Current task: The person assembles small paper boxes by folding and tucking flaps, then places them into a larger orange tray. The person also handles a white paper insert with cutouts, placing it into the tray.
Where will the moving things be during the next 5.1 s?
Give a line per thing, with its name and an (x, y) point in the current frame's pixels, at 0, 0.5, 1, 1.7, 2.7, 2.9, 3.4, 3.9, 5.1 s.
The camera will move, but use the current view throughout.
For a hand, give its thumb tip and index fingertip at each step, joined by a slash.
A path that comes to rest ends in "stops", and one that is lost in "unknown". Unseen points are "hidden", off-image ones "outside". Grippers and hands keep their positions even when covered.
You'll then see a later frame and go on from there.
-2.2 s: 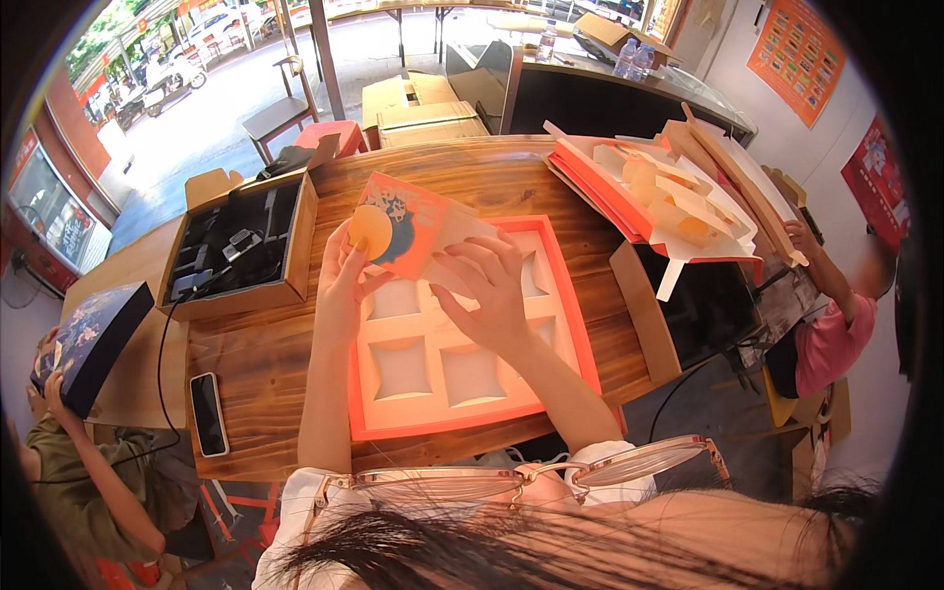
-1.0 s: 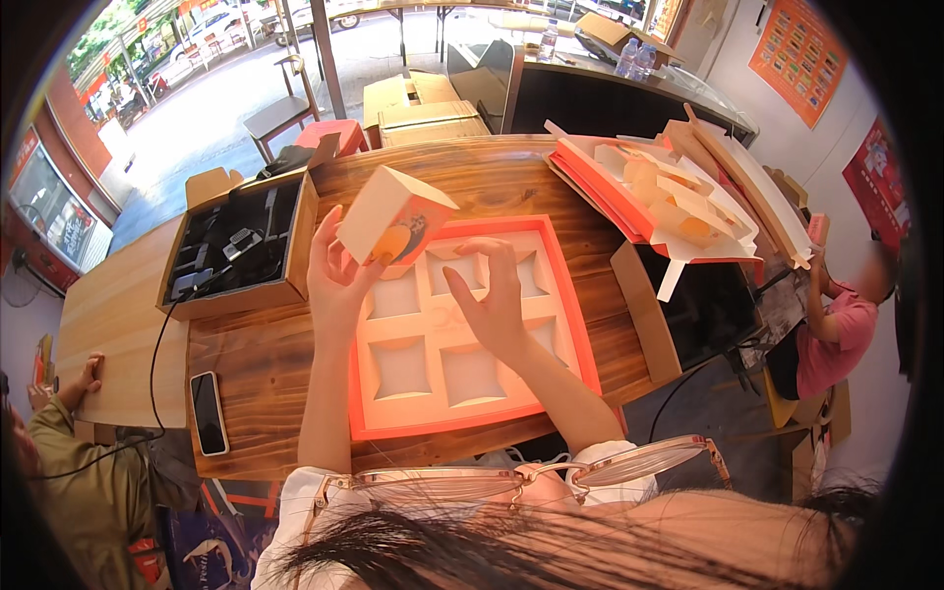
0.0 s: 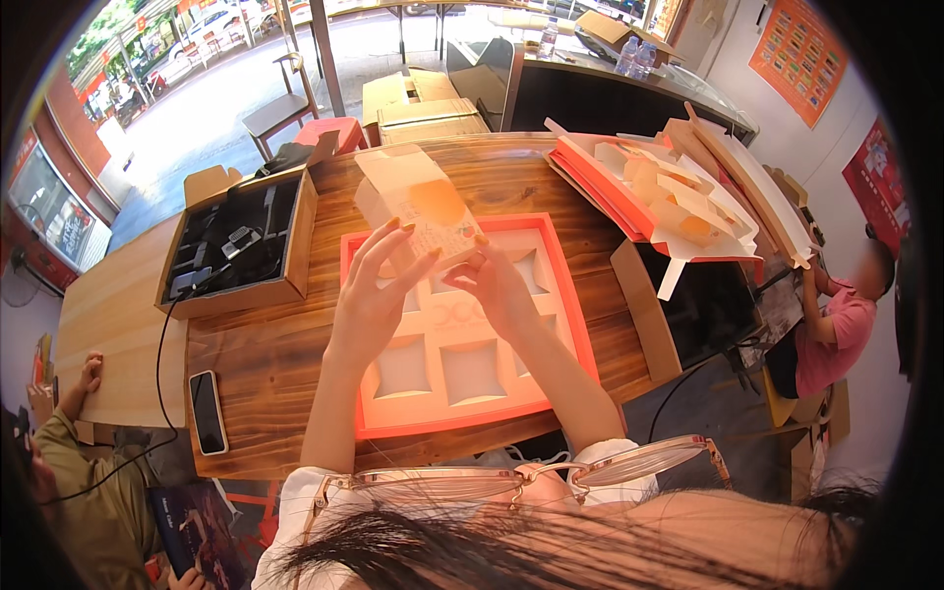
small printed paper box: (422, 211) (404, 224) (400, 222) (401, 222) (385, 222) (373, 220) (368, 217) (382, 227) (407, 234)
left hand: (397, 275)/(427, 248) (390, 250)/(372, 220) (388, 252)/(358, 220) (393, 258)/(362, 217) (359, 242)/(354, 220) (340, 238)/(340, 219) (335, 235)/(329, 217) (333, 234)/(360, 223) (377, 245)/(359, 228)
right hand: (487, 239)/(455, 238) (463, 260)/(456, 231) (461, 260)/(451, 233) (456, 262)/(457, 223) (448, 271)/(454, 220) (454, 267)/(451, 227) (450, 261)/(434, 262) (457, 272)/(443, 271) (472, 264)/(482, 235)

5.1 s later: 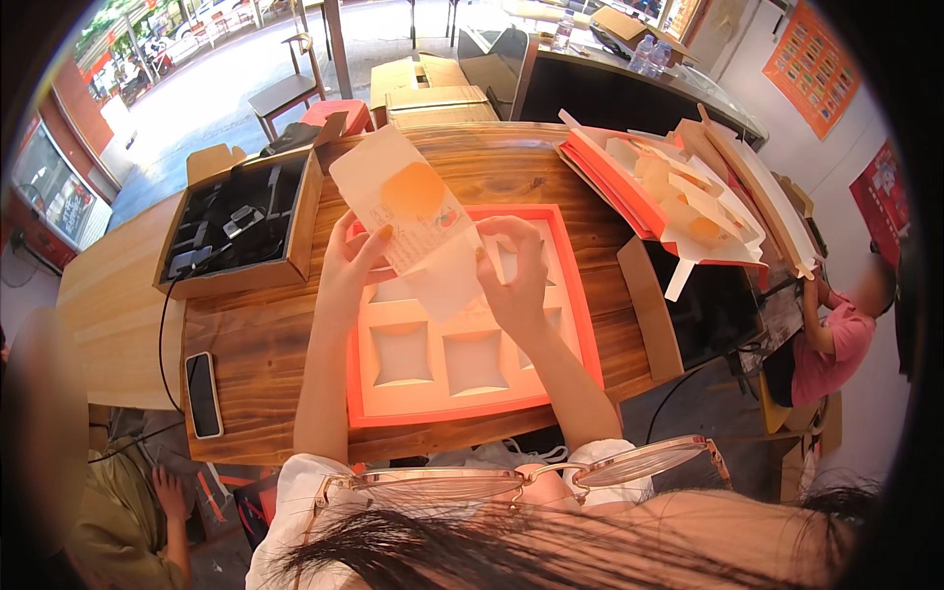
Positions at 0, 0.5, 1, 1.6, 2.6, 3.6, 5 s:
small printed paper box: (416, 218) (416, 222) (401, 203) (402, 204) (488, 187) (701, 210) (699, 207)
left hand: (384, 228)/(366, 210) (383, 230)/(374, 210) (372, 223)/(354, 205) (382, 228)/(355, 201) (377, 231)/(378, 217) (389, 239)/(391, 230) (398, 247)/(396, 237)
right hand: (482, 253)/(494, 224) (497, 241)/(507, 226) (439, 299)/(426, 263) (438, 299)/(436, 263) (524, 235)/(518, 211) (747, 258)/(743, 247) (734, 249)/(742, 250)

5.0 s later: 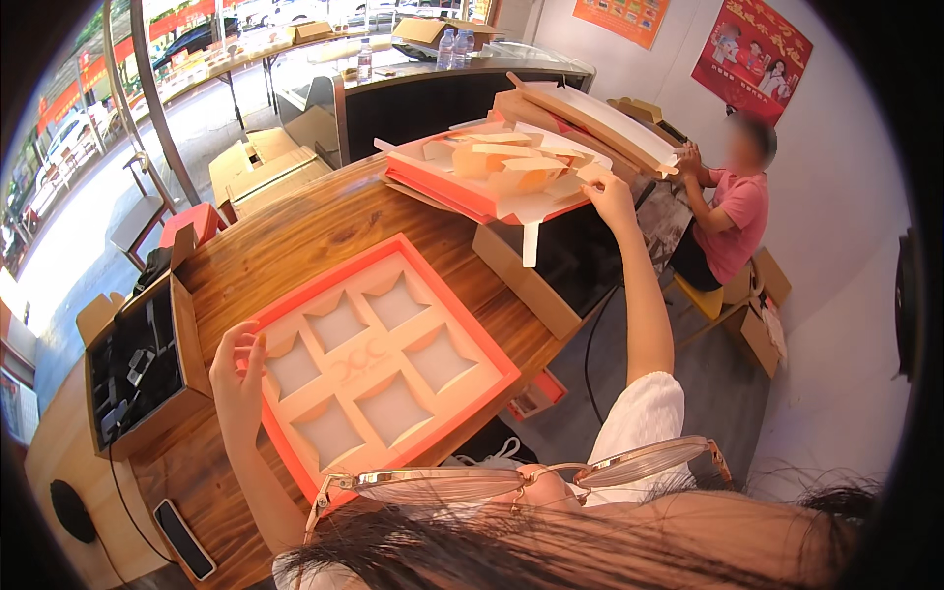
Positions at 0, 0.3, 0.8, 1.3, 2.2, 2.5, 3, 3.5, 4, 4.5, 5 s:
paper insert with six cutouts: (363, 358) (363, 358) (363, 358) (363, 358) (363, 358) (363, 365) (360, 364) (351, 358) (349, 352) (332, 319) (308, 305)
left hand: (261, 337)/(258, 328) (265, 339)/(263, 329) (270, 342)/(265, 330) (257, 345)/(249, 331) (265, 350)/(255, 335) (266, 351)/(254, 336) (245, 361)/(229, 344) (244, 380)/(236, 364) (231, 348)/(226, 343) (209, 337)/(205, 317) (199, 341)/(197, 316)
right hand: (582, 187)/(591, 184) (591, 187)/(596, 186) (582, 178)/(585, 170) (431, 316)/(420, 291) (399, 386)/(352, 320) (380, 395)/(337, 333) (377, 391)/(330, 335) (375, 388)/(328, 332) (368, 383)/(328, 318) (352, 358)/(309, 288) (426, 220)/(449, 170)

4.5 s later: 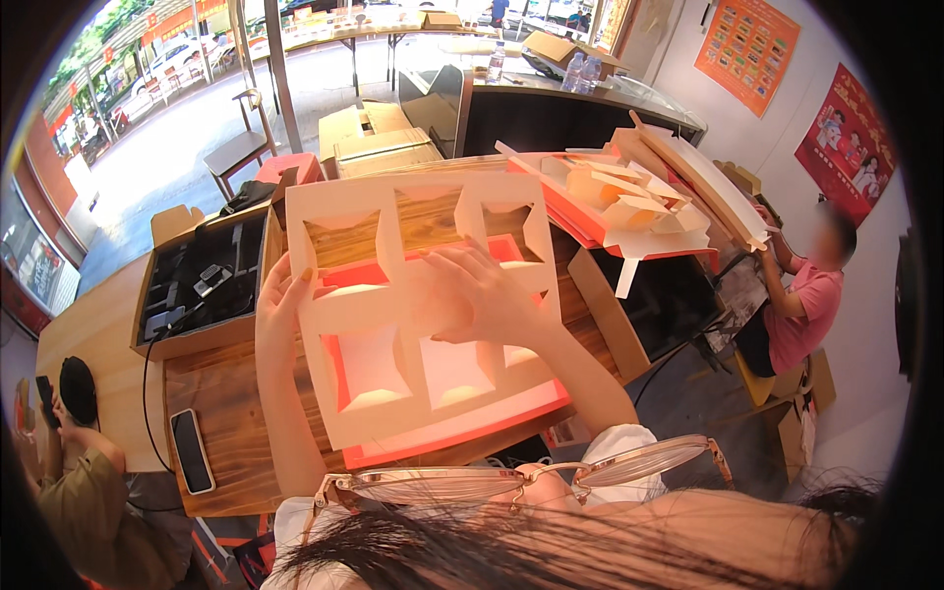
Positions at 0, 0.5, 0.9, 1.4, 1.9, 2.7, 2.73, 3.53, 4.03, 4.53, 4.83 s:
paper insert with six cutouts: (435, 292) (414, 274) (422, 262) (431, 265) (441, 271) (437, 262) (436, 261) (440, 252) (441, 248) (413, 210) (461, 284)
left hand: (307, 272)/(304, 254) (298, 272)/(299, 249) (276, 273)/(279, 242) (289, 274)/(285, 249) (306, 276)/(309, 258) (309, 269)/(291, 253) (307, 268)/(289, 252) (296, 267)/(283, 247) (295, 264)/(280, 245) (318, 294)/(316, 281) (430, 355)/(458, 335)
right hand: (440, 334)/(425, 256) (548, 229)/(577, 190) (582, 233)/(543, 236) (576, 237)/(567, 238) (574, 241)/(579, 248) (575, 242)/(582, 255) (576, 241)/(582, 253) (573, 235)/(573, 240) (575, 236)/(577, 233) (576, 253)/(562, 249) (583, 268)/(552, 276)

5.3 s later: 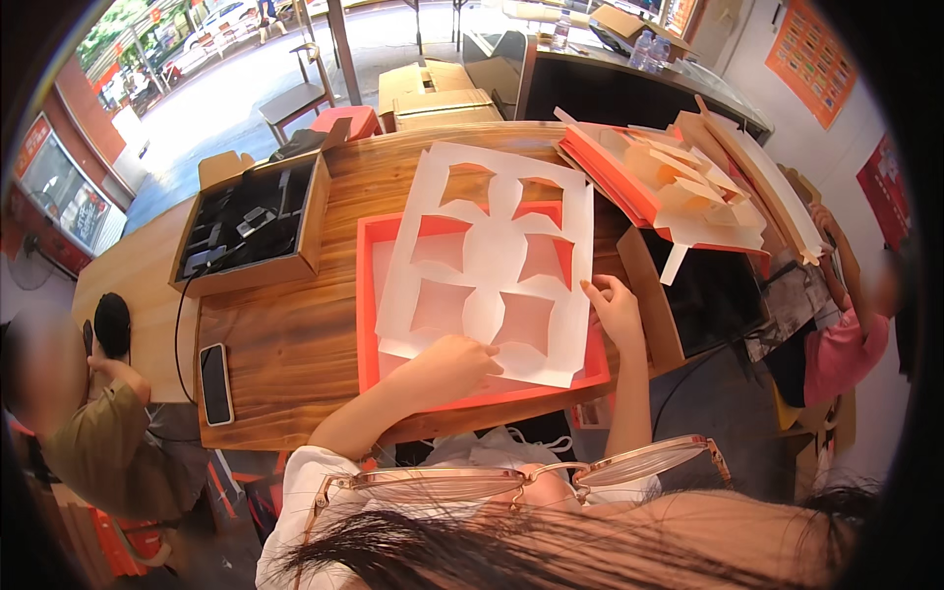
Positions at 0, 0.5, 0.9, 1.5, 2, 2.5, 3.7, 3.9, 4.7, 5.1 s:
paper insert with six cutouts: (494, 258) (482, 261) (486, 250) (485, 227) (477, 238) (480, 266) (480, 272) (481, 271) (476, 267) (470, 263)
left hand: (483, 380)/(497, 368) (390, 249)/(379, 232) (378, 228)/(362, 210) (322, 209)/(349, 223) (334, 215)/(341, 209) (428, 360)/(422, 292) (454, 337)/(442, 322) (459, 338)/(439, 322) (510, 350)/(498, 329) (506, 356)/(502, 332)
right hand: (588, 280)/(594, 282) (588, 281)/(590, 279) (621, 269)/(614, 264) (638, 264)/(618, 268) (623, 255)/(608, 263) (605, 262)/(590, 270) (600, 265)/(590, 276) (599, 264)/(589, 276) (591, 265)/(583, 275) (585, 266)/(580, 275)

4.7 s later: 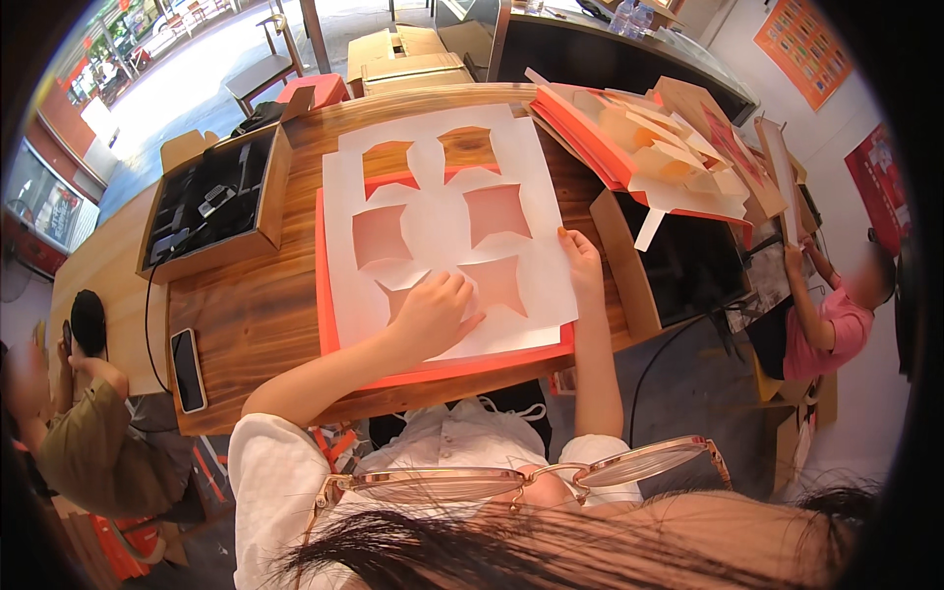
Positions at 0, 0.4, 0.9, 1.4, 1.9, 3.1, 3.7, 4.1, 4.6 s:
left hand: (477, 318)/(463, 297) (473, 325)/(468, 300) (477, 324)/(514, 280) (475, 323)/(505, 288) (484, 272)/(485, 236) (483, 234)/(481, 195) (485, 237)/(490, 201) (483, 241)/(505, 221) (478, 232)/(483, 191)

